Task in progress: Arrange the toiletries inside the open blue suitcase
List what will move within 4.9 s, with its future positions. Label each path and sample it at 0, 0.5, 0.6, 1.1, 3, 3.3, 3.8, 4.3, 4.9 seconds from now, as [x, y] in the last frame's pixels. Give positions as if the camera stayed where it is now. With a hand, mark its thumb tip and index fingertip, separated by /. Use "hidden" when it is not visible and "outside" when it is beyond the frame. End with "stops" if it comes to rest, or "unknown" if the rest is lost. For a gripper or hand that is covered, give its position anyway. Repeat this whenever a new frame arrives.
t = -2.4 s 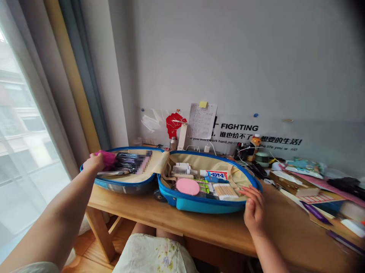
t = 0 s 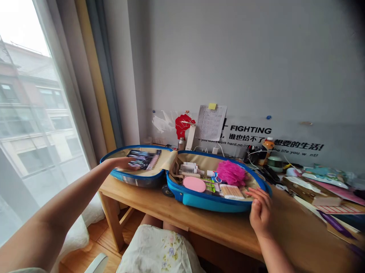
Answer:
white wipes packet: [123, 169] [125, 161] [124, 159] [175, 143] [211, 174] stops
pack of dark toothbrushes: [143, 159] [143, 159] [143, 159] [143, 159] [143, 159] [144, 160] [144, 159] [149, 149] [198, 170]

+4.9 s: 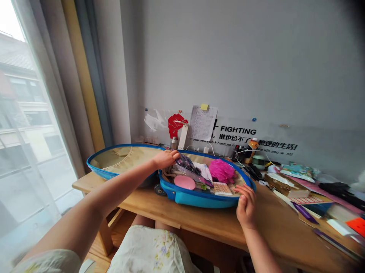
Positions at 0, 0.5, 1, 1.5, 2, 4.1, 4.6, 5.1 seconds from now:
pack of dark toothbrushes: [190, 169] [188, 174] [183, 171] [183, 171] [183, 171] hidden [158, 162] [155, 163]
left hand: [174, 160]/[177, 158] [168, 166]/[176, 166] [178, 173]/[176, 170] [155, 165]/[158, 161] [129, 177]/[135, 176] [131, 175]/[136, 167] stops

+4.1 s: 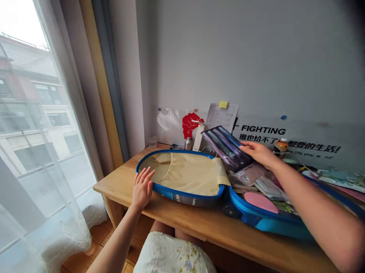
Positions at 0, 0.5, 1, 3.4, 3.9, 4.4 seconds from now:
white wipes packet: [269, 187] [269, 187] [269, 187] [246, 157] [160, 173] [155, 177]
left hand: [150, 180]/[155, 171] [151, 181]/[154, 171] [151, 181]/[155, 171] [152, 181]/[154, 169] [152, 181]/[148, 166] [153, 181]/[151, 167]

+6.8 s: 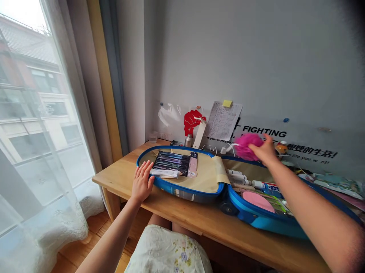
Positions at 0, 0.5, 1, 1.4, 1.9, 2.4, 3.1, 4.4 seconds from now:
pink bath pouf: [248, 146] [159, 154] [148, 158] stops
toothpaste tube: [268, 187] [268, 187] [268, 187] [268, 187] [268, 187] [262, 181] [249, 156] [166, 169]
right hand: [240, 142]/[251, 133] [157, 148]/[159, 148] [150, 157]/[152, 157] [193, 148]/[190, 150] [258, 171]/[259, 169] [260, 176]/[262, 176] [260, 159]/[259, 159] [169, 168]/[171, 167]

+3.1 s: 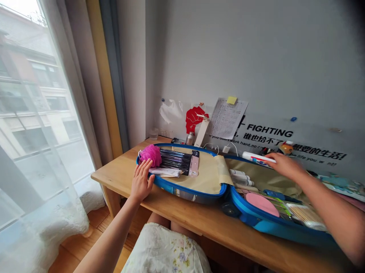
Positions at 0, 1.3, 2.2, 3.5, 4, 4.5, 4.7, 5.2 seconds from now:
toothpaste tube: [259, 159] [167, 170] [178, 171] stops
small blue bottle: [274, 195] [274, 195] [274, 195] [227, 155] [173, 164] [169, 170] [168, 171] [164, 170]
right hand: [265, 160]/[263, 159] [170, 167]/[172, 166] [269, 182]/[267, 182] [232, 160]/[229, 155] [176, 166]/[175, 161] [172, 166]/[166, 169] [163, 166]/[153, 164] [169, 172]/[163, 167]

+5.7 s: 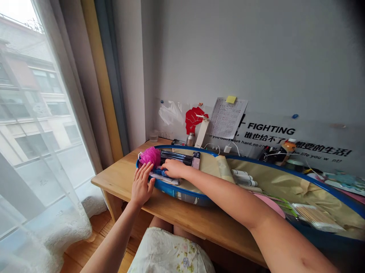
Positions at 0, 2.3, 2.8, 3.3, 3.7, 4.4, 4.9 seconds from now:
small metal nail clipper: hidden hidden [259, 186] [222, 182] [193, 178] [191, 176] [186, 178]
right hand: [165, 173]/[161, 170] [249, 182]/[249, 181] [251, 174]/[252, 175] unknown

